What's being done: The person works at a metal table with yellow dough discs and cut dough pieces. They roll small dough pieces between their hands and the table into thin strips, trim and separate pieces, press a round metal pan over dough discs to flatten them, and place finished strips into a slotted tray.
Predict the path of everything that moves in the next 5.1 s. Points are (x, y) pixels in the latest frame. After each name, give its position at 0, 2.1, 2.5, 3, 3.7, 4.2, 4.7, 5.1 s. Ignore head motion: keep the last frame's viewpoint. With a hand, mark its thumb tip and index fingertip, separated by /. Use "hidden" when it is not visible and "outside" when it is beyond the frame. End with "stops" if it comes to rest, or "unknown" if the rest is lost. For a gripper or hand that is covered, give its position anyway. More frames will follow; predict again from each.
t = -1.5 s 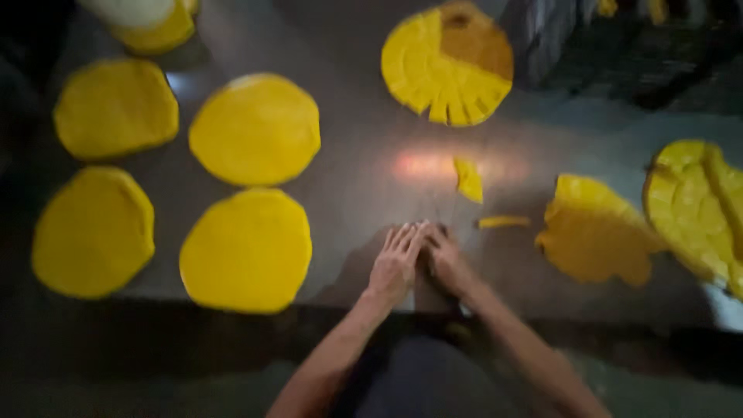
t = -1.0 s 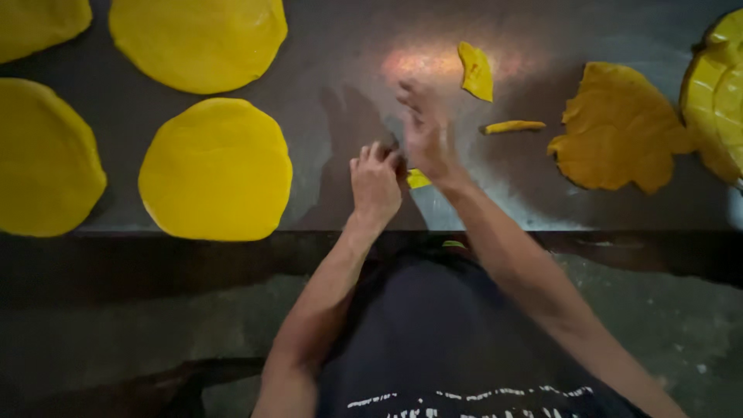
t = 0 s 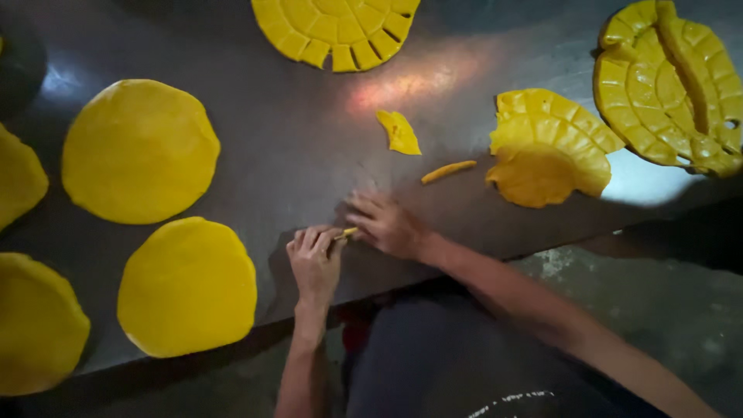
thin yellow dough strip: (347, 233) outside outside outside hidden hidden hidden hidden
small yellow dough piece: hidden hidden hidden hidden hidden hidden (385, 155) (414, 166)
left hand: (343, 240)/(337, 233) (407, 216)/(399, 197) (398, 214)/(393, 191) (397, 193)/(394, 176) (453, 172)/(448, 150) (495, 125)/(487, 122) (386, 152)/(382, 131) (410, 178)/(412, 175)
right hand: (358, 233)/(350, 215) outside outside outside (598, 167)/(601, 162) (515, 146)/(514, 109) (501, 116)/(499, 97) (415, 157)/(416, 158)

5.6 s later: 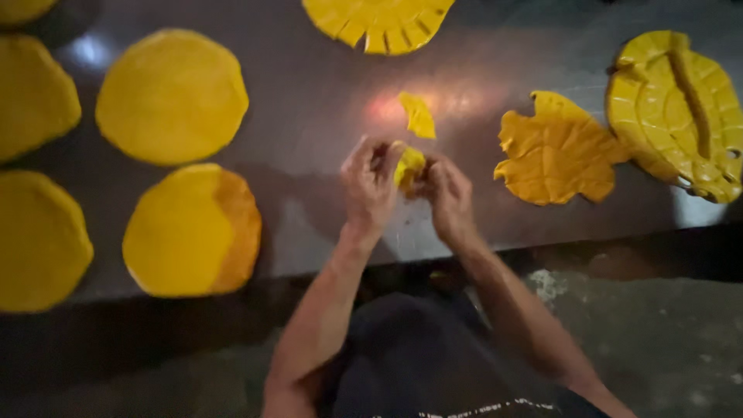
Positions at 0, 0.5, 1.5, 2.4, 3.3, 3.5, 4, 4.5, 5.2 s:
small yellow dough piece: (418, 115) (418, 115) (418, 115) (415, 136) (418, 145) (423, 146) (437, 221) (415, 216) (424, 180)
small yellow dough piece: (407, 166) hidden hidden (369, 166) stops
left hand: (402, 152)/(394, 149) (396, 215)/(396, 182) (374, 210)/(369, 203) (403, 132)/(414, 105) (418, 185)/(417, 163) (414, 153)/(412, 145) (425, 236)/(434, 217) (408, 222)/(410, 211) (403, 191)/(398, 184)
right hand: (435, 167)/(422, 161) (409, 211)/(395, 189) (368, 185)/(357, 165) (411, 137)/(405, 114) (436, 166)/(424, 155) (429, 147)/(426, 131) (444, 214)/(438, 198) (415, 203)/(414, 167) (445, 183)/(445, 168)

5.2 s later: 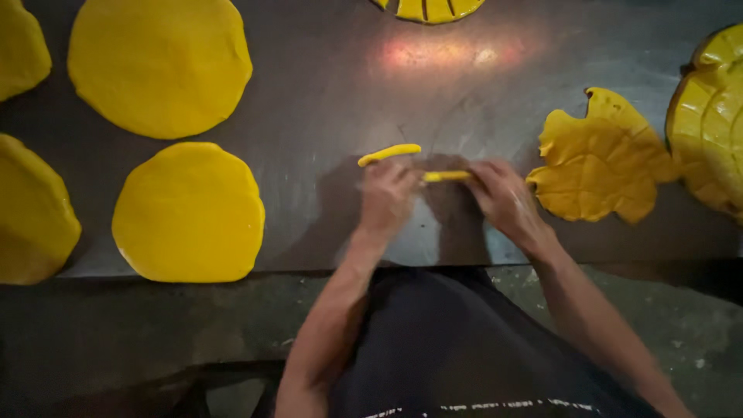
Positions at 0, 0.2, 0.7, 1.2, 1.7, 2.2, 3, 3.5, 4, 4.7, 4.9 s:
small yellow dough piece: (446, 176) (387, 144) (393, 164) outside outside hidden hidden hidden hidden hidden hidden
small yellow dough piece: (389, 152) (389, 152) (394, 167) outside outside hidden hidden hidden hidden hidden hidden
small yellow dough piece: hidden hidden hidden hidden hidden hidden (484, 288) (414, 190) (453, 155) (398, 170) (408, 175)
small yellow dough piece: hidden hidden hidden hidden hidden hidden hidden (469, 176) (478, 136) stops
left hand: (420, 184)/(417, 176) (367, 155)/(363, 149) (381, 179)/(378, 155) (364, 188)/(354, 168) (355, 179)/(342, 164) (386, 169)/(383, 146) (482, 277)/(475, 274) (407, 190)/(405, 180) (448, 161)/(444, 156) (386, 197)/(370, 165) (407, 203)/(411, 168)
right hand: (469, 181)/(471, 165) (416, 147)/(412, 136) (409, 158)/(395, 144) outside outside (625, 226)/(634, 222) (558, 195)/(566, 198) (474, 209)/(484, 187) (462, 156)/(468, 149) (410, 175)/(408, 138) (425, 190)/(412, 174)

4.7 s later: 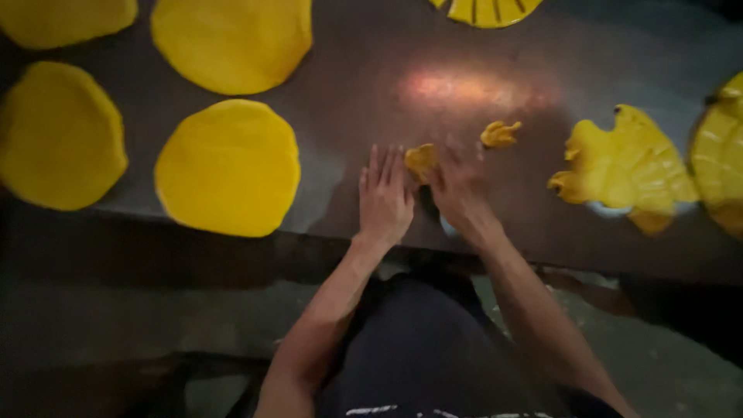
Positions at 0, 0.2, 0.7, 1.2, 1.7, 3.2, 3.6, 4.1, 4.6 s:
small yellow dough piece: (421, 161) (430, 167) (452, 181) (396, 173) (439, 119) (431, 116) stops
small yellow dough piece: (500, 135) (500, 135) (500, 135) (500, 135) (491, 138) (451, 182) (452, 181) (443, 195) hidden
left hand: (406, 186)/(396, 153) (426, 194)/(434, 160) (414, 204)/(408, 200) (393, 182)/(389, 170) (430, 149)/(432, 127) (456, 248)/(458, 206) (419, 224)/(431, 200) (437, 181)/(453, 157) (421, 196)/(426, 189)
right hand: (431, 170)/(434, 135) (443, 188)/(433, 171) (407, 172)/(397, 152) (405, 174)/(402, 154) (476, 140)/(476, 122) (555, 204)/(552, 194) (464, 209)/(469, 197) (454, 182)/(451, 167) (451, 145)/(450, 122)

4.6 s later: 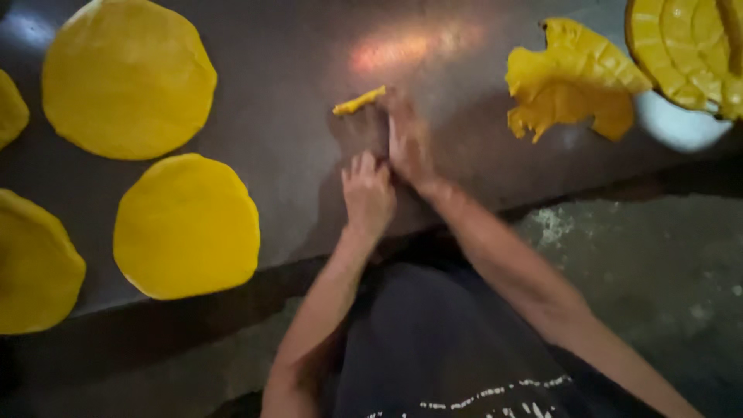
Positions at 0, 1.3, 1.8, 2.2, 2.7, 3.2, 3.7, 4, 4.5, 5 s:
small yellow dough piece: (360, 101) (345, 108) hidden hidden hidden hidden hidden hidden hidden hidden
small yellow dough piece: hidden hidden hidden hidden hidden hidden (508, 144) (472, 241) (337, 167) (346, 167)
small yellow dough scrap: hidden hidden hidden hidden hidden hidden hidden (518, 236) (460, 97) (460, 97)
left hand: (386, 178)/(388, 169) (344, 136)/(334, 110) (371, 157)/(356, 135) (352, 161)/(339, 143) (403, 118)/(411, 91) (496, 119)/(509, 100) (498, 141)/(513, 123) (469, 229)/(469, 224) (323, 162)/(320, 161) (339, 157)/(339, 148)
right hand: (394, 118)/(384, 97) (358, 126)/(349, 113) outside unknown

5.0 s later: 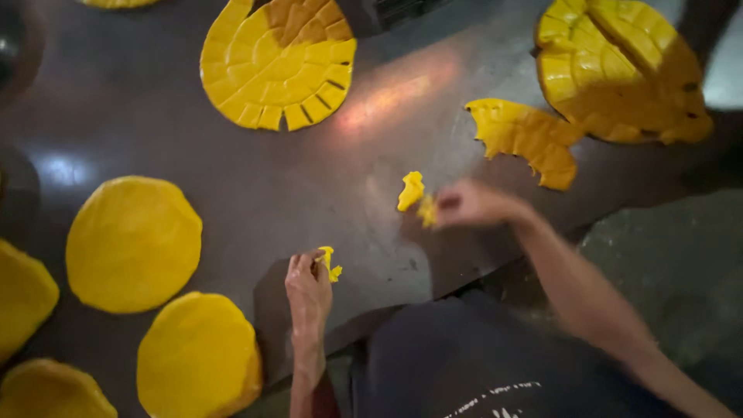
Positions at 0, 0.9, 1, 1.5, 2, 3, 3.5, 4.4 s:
small yellow dough piece: (329, 264) (363, 250) (365, 251) (385, 252) (400, 279) (376, 216) (347, 233) (366, 255)
left hand: (320, 257)/(319, 248) (360, 255)/(347, 235) (361, 254)/(354, 238) (369, 234)/(373, 244) (365, 221)/(361, 232) (365, 220)/(363, 217) (295, 258)/(295, 238) (382, 292)/(374, 272)
right hand: (437, 224)/(437, 215) (371, 251)/(361, 247) (376, 247)/(368, 239) (385, 256)/(383, 250) (402, 291)/(397, 286) (377, 207)/(377, 211) (365, 284)/(359, 253) (384, 270)/(373, 262)

